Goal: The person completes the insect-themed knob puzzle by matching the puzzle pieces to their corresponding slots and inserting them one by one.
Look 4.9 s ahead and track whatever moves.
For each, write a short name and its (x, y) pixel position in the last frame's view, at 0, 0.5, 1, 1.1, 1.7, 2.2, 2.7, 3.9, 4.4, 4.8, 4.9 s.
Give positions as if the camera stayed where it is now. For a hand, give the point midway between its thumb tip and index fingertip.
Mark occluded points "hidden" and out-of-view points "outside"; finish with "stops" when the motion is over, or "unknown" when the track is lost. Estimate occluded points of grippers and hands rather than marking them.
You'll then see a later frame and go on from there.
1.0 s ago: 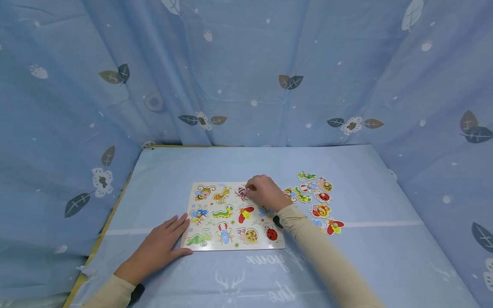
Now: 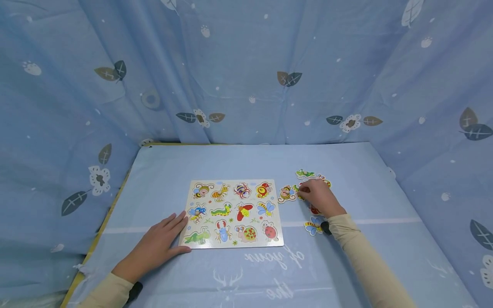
green caterpillar puzzle piece: (299, 192) (298, 191) (298, 190) (297, 189) (287, 188) (280, 190) (270, 191) (253, 196) (246, 201) (238, 203) (235, 204)
right hand: (296, 194) (296, 194) (296, 192) (296, 191) (285, 189) (278, 191) (271, 191) (253, 198) (245, 200) (237, 203) (235, 204)

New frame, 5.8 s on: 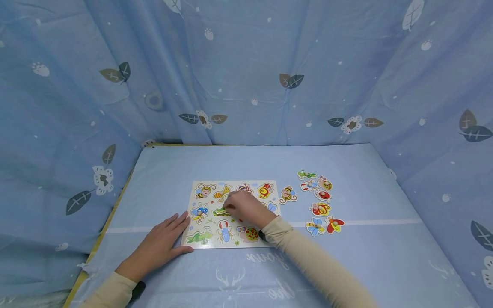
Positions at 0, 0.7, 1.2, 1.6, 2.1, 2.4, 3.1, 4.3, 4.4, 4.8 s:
right hand: (222, 211) (218, 213) (218, 213) (218, 213) (241, 206) (272, 201) (321, 209) (314, 212) stops

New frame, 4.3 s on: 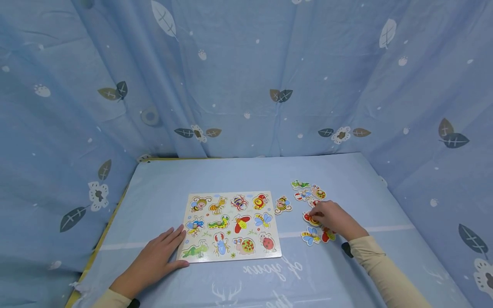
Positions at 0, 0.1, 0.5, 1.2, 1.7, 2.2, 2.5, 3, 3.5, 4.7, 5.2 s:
red and yellow bug puzzle piece: (312, 218) (311, 218) (309, 217) (307, 215) (305, 217) (304, 215) (302, 212) (297, 209) (292, 207) (281, 205) (274, 204)
right hand: (308, 220) (308, 219) (305, 218) (302, 217) (301, 219) (301, 217) (300, 214) (295, 210) (290, 208) (279, 205) (273, 203)

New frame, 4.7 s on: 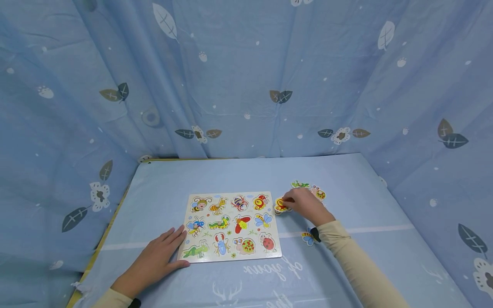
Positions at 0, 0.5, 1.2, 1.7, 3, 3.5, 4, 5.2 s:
red and yellow bug puzzle piece: (281, 205) (274, 204) (268, 203) (263, 203) stops
right hand: (279, 205) (273, 204) (266, 203) (262, 203) (257, 203) (256, 203) (266, 202) (313, 207)

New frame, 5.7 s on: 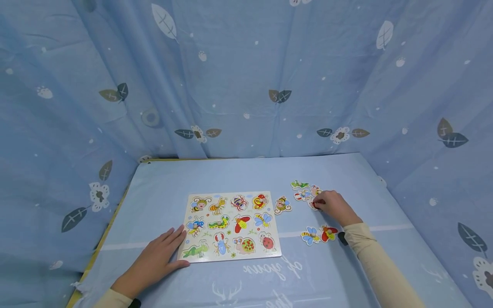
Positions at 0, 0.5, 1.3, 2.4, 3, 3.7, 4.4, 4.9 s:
red ladybug puzzle piece: (315, 204) (309, 207) (299, 212) (285, 223) (278, 231) (271, 237) (267, 241) (267, 242)
right hand: (312, 206) (305, 208) (295, 214) (282, 226) (274, 232) (269, 238) (264, 242) (263, 243)

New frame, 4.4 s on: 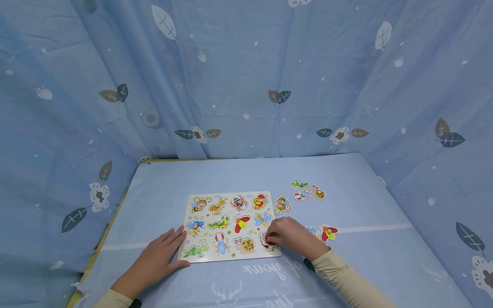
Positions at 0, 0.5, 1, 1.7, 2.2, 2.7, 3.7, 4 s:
right hand: (264, 242) (263, 243) (262, 242) (262, 244) (263, 243) (278, 216) (278, 205) (278, 205)

